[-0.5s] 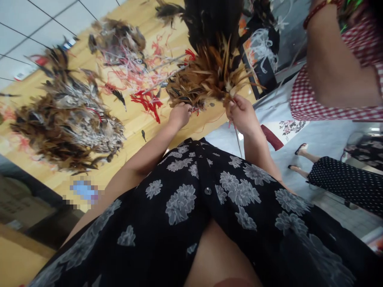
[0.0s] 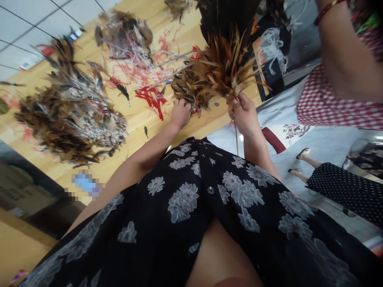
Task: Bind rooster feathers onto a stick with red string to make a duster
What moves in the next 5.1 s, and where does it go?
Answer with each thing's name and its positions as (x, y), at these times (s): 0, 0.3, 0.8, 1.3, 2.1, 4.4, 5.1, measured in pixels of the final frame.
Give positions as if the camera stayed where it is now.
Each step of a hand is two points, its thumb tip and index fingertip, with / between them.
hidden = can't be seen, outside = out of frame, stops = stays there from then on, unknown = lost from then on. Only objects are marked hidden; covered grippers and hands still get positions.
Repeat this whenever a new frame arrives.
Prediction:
black and brown feather duster on a stick: (227, 56) (214, 61) (195, 68) (188, 76) (206, 61) (168, 51) (182, 58)
small tuft of brown feathers: hidden (182, 96) (185, 108) (173, 98) (182, 86) hidden hidden
left hand: (190, 112)/(191, 111) (179, 111)/(181, 106) (181, 113)/(185, 113) (171, 105)/(173, 104) (172, 97)/(173, 99) unknown

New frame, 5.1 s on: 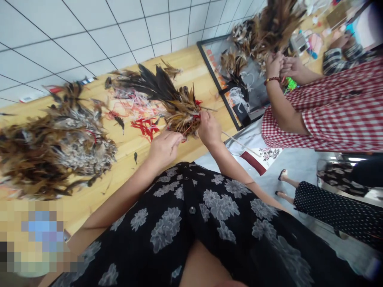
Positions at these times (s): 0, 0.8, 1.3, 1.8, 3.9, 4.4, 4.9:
black and brown feather duster on a stick: (175, 101) (163, 165) hidden hidden hidden (160, 132) (217, 57)
thin red binding string: hidden (171, 134) (171, 154) hidden (103, 125) (103, 181) (131, 175)
left hand: (178, 139)/(182, 142) (148, 107)/(147, 110) (171, 134)/(171, 138) (192, 145)/(193, 152) (102, 156)/(110, 165) (17, 182)/(21, 197) (112, 164)/(115, 169)
right hand: (203, 120)/(197, 117) (191, 144)/(185, 147) unknown

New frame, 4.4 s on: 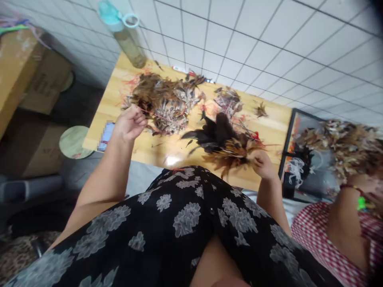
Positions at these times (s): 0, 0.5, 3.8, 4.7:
black and brown feather duster on a stick: (230, 147) (332, 143) (319, 190) (310, 180)
thin red binding string: (165, 142) (177, 152) hidden hidden
left hand: (139, 106)/(133, 115) (176, 136)/(174, 140) unknown
right hand: (242, 155)/(249, 163) (291, 155)/(279, 163) (293, 200)/(281, 206) (290, 194)/(275, 198)

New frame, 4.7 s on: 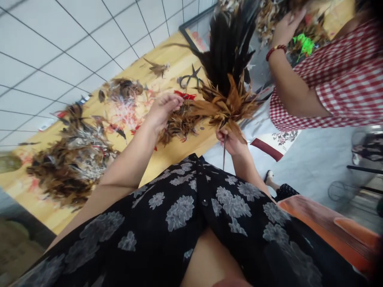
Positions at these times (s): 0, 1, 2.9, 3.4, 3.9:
black and brown feather duster on a stick: (227, 92) (153, 123) (142, 106) (152, 74) (123, 82)
left hand: (179, 100)/(178, 100) (167, 151)/(172, 156) (177, 137)/(175, 136) (170, 145)/(173, 146) (172, 126)/(171, 126)
right hand: (223, 124)/(227, 134) (177, 124)/(180, 125) (156, 134)/(169, 139) (176, 100)/(182, 114) (156, 109)/(166, 120)

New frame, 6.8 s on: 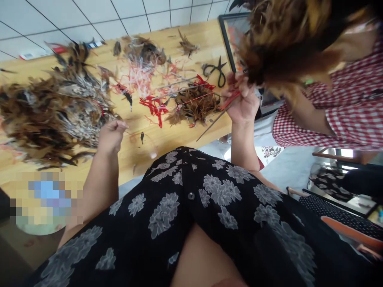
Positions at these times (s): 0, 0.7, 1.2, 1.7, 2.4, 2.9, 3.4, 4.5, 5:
black and brown feather duster on a stick: (281, 52) (248, 73) (216, 72) (182, 66) (151, 67) (146, 65) (150, 63) (161, 44) (157, 75)
small tuft of brown feathers: hidden hidden hidden (161, 104) (158, 90) hidden hidden hidden hidden
thin red binding string: (141, 134) hidden hidden hidden hidden hidden hidden (183, 112) (178, 107)
left hand: (128, 125)/(124, 128) (189, 126)/(187, 127) unknown
right hand: (246, 77)/(232, 94) (241, 100)/(237, 109) (218, 98)/(213, 106) (193, 92)/(191, 99) (170, 93)/(174, 105) (166, 104)/(170, 110) (171, 101)/(174, 110) (182, 87)/(185, 98) (190, 95)/(186, 97)

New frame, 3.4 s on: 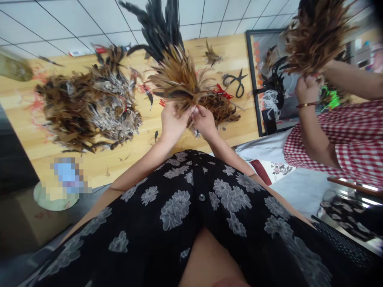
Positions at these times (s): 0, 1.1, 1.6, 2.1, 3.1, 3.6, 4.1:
black and brown feather duster on a stick: (177, 70) (190, 55) (181, 81) (185, 108) hidden (241, 55) (216, 51)
thin red binding string: hidden (199, 119) (195, 113) (181, 117) hidden hidden hidden
right hand: (190, 106)/(190, 115) (202, 95)/(204, 105) (208, 103)/(203, 104) (206, 113)/(201, 116) unknown

